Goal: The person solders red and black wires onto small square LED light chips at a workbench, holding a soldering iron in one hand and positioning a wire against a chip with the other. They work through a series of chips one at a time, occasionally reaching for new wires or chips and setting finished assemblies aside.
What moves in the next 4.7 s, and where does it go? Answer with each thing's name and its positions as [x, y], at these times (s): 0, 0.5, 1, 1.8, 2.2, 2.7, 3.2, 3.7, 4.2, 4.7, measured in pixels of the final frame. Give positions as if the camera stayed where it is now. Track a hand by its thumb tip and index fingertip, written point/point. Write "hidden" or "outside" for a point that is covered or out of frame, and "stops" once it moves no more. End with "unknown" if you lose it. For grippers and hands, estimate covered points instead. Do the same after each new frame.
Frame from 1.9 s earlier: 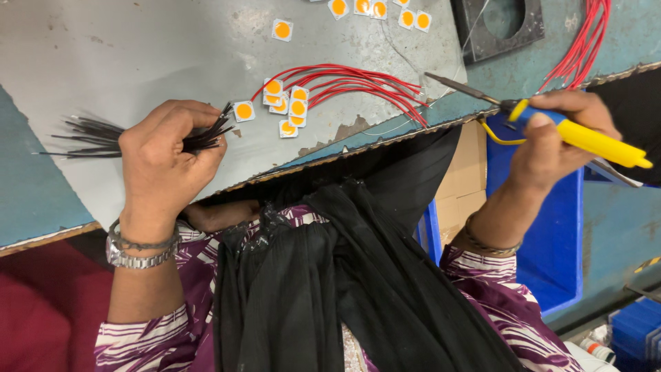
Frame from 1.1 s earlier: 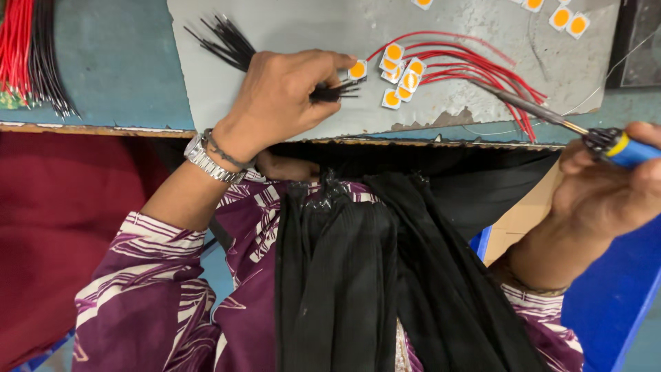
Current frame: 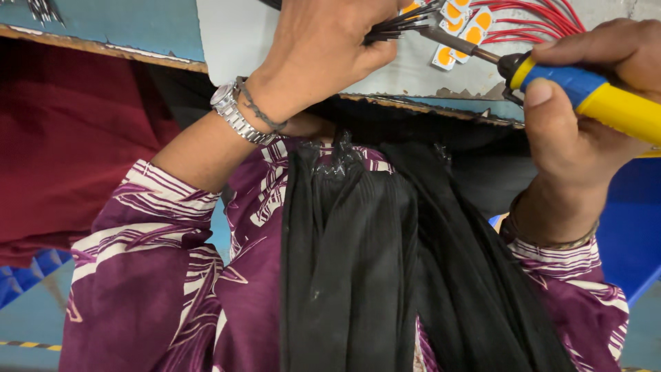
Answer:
yellow and blue soldering iron: [563, 87] [567, 75] [567, 73] [643, 83] [580, 35] outside [472, 29] [471, 49] [622, 91] [591, 112]
bunch of black wires: [341, 16] [345, 19] [341, 13] outside outside outside [317, 7] outside [328, 3] [341, 5]
square LED chip with red wire: [410, 6] [414, 6] [413, 4] outside outside outside stops
square LED chip with red wire: outside outside outside outside outside outside outside [411, 21] [413, 18] [416, 17]
left hand: [381, 40]/[398, 9] [386, 38]/outside [388, 36]/outside outside outside [380, 12]/outside [379, 46]/[382, 26] [377, 44]/[389, 18] [384, 39]/[396, 16] [383, 34]/[397, 14]
right hand: [531, 89]/[555, 66] [530, 81]/[551, 58] [532, 80]/[553, 55] [627, 88]/[650, 51] [557, 65]/[601, 1] [433, 32]/outside [426, 53]/[453, 31] [436, 64]/[452, 48] [593, 113]/[655, 65] [591, 105]/[598, 88]

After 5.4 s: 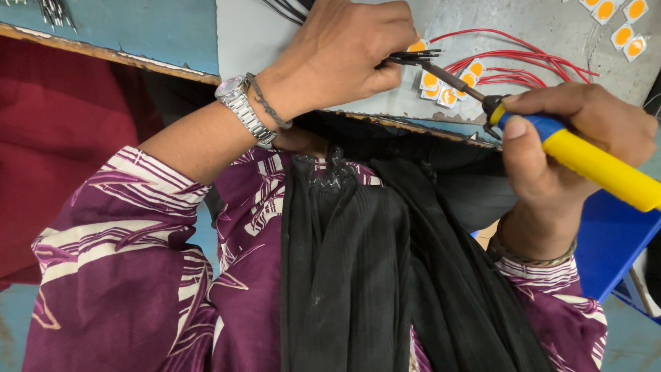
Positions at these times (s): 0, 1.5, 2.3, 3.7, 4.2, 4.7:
yellow and blue soldering iron: [537, 129] [469, 52] [460, 75] [471, 51] [478, 40] outside
bunch of black wires: [346, 33] [318, 11] [318, 29] [336, 31] hidden hidden
square LED chip with red wire: [416, 48] [407, 1] outside stops
left hand: [384, 60]/[398, 44] [384, 29]/outside [380, 79]/[402, 51] [396, 54]/[396, 29] unknown
right hand: [522, 121]/[530, 111] [424, 83]/[453, 52] [434, 93]/[448, 71] [453, 75]/[471, 39] [461, 41]/[475, 8] [438, 21]/outside

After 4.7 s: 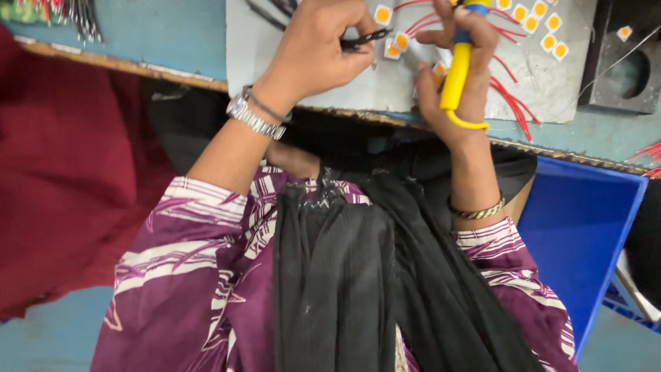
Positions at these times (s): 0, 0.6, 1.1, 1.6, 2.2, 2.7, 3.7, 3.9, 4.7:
yellow and blue soldering iron: [467, 26] [472, 64] [447, 94] [601, 124] [555, 156] [554, 153] [554, 155] [551, 154] [580, 158]
bunch of black wires: hidden [316, 63] [307, 100] [312, 104] [322, 101] stops
square LED chip with red wire: hidden [418, 84] [395, 98] [402, 104] [411, 99] stops
right hand: [420, 61]/[455, 14] [421, 94]/[455, 60] [404, 111]/[430, 91] [593, 157]/[611, 111] [563, 150]/[558, 147] [549, 144]/[548, 139] [543, 148]/[544, 142] [538, 149]/[541, 142] [591, 150]/[588, 140]

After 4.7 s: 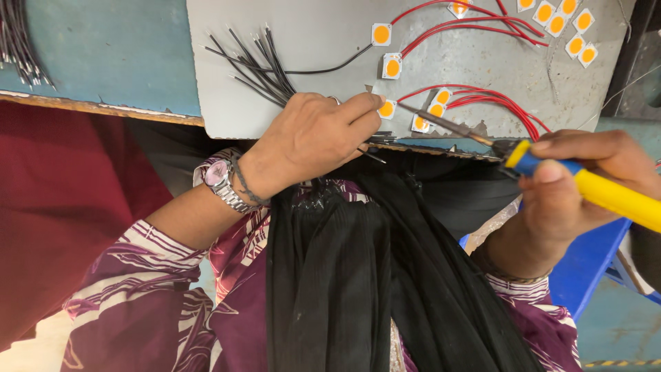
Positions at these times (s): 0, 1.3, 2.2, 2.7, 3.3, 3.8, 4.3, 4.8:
yellow and blue soldering iron: [547, 168] [506, 24] [416, 99] [423, 111] [557, 168] [500, 172] [494, 169] [511, 170]
bunch of black wires: [294, 105] [254, 47] [269, 100] [271, 109] [277, 112] [285, 113] stops
square LED chip with red wire: [386, 109] [353, 24] [371, 45] stops
square LED chip with red wire: hidden [395, 69] [369, 110] [366, 117] [369, 115] stops
square LED chip with red wire: [393, 67] [420, 61] [392, 72] stops
left hand: [359, 138]/[363, 121] [326, 39]/[321, 27] [338, 135]/[336, 123] [340, 137]/[334, 132] [345, 133]/[339, 131] [348, 133]/[342, 131] stops
right hand: [556, 164]/[559, 148] [405, 73]/[463, 40] [376, 117]/[390, 103] [389, 122]/[401, 114] [562, 172]/[573, 141] [487, 171]/[496, 154] [480, 165]/[489, 150] [499, 166]/[510, 155]

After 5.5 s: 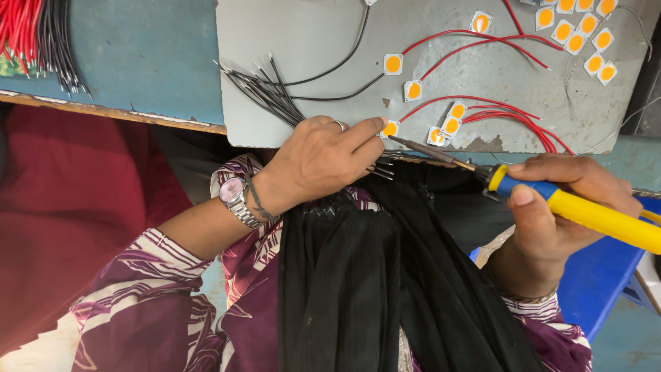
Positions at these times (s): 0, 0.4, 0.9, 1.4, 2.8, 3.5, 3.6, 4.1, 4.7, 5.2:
yellow and blue soldering iron: [529, 189] [519, 188] [529, 189] [509, 191] [498, 68] [474, 60] [475, 60] [465, 75] [426, 81] [501, 138]
bunch of black wires: [304, 126] [304, 126] [302, 124] [300, 124] [274, 68] [311, 78] [315, 78] [313, 78] [282, 89] [283, 79]
square LED chip with red wire: [390, 129] [391, 129] [389, 129] [387, 130] [363, 56] [378, 55] stops
square LED chip with red wire: [413, 91] [413, 91] [413, 91] [413, 91] [413, 91] [413, 100] [414, 101] [406, 99] [391, 118] [388, 116]
left hand: [368, 149]/[362, 145] [369, 150]/[363, 146] [367, 152]/[364, 144] [364, 159]/[364, 146] [344, 52]/[335, 32] [373, 98]/[380, 81] [371, 99]/[378, 86] [368, 100]/[373, 83] [347, 130]/[344, 121] [348, 122]/[357, 114]
right hand: [515, 184]/[524, 172] [504, 185]/[514, 170] [519, 184]/[525, 171] [496, 187]/[508, 173] [463, 98]/[491, 66] [412, 95]/[460, 61] [414, 95]/[463, 61] [415, 84]/[431, 67] [384, 120]/[411, 92] [472, 154]/[494, 134]

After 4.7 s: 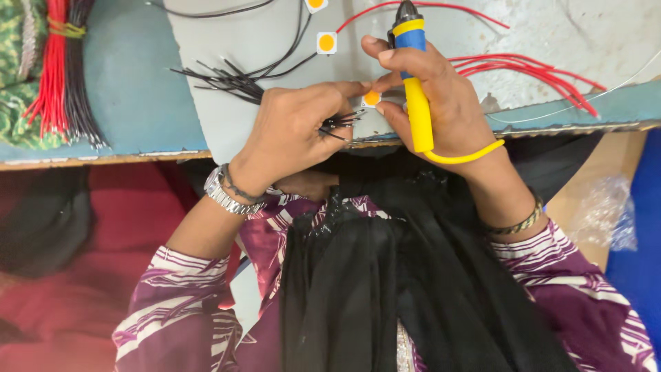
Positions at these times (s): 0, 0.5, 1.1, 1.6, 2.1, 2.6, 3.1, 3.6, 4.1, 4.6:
yellow and blue soldering iron: [411, 50] [520, 89] [537, 153] [517, 158] [531, 158] [507, 155] [519, 153] [537, 59] [442, 54] [431, 67]
bunch of black wires: [268, 98] [267, 89] [274, 90] [273, 90] [274, 92] [274, 92] [272, 92] [249, 76] [259, 67] [267, 84]
square LED chip with red wire: [372, 97] [372, 98] [374, 95] [375, 96] [377, 97] [374, 98] [375, 97] [321, 19] [319, 6] [319, 6]
square LED chip with red wire: [418, 72] [418, 72] [418, 72] [418, 72] [418, 72] [418, 72] [418, 72] [418, 72] [362, 68] [357, 80]
left hand: [345, 124]/[337, 116] [343, 116]/[347, 105] [352, 115]/[346, 106] [355, 121]/[349, 107] [355, 121]/[353, 103] [353, 121]/[347, 109] [354, 120]/[346, 109] [326, 60]/[314, 44] [341, 69]/[340, 51] [348, 116]/[343, 101]
right hand: [382, 105]/[391, 65] [489, 118]/[509, 87] [528, 160]/[536, 137] [493, 157]/[508, 133] [497, 159]/[514, 139] [482, 152]/[497, 131] [499, 153]/[519, 130] [493, 87]/[520, 60] [425, 87]/[422, 61] [422, 106]/[411, 77]

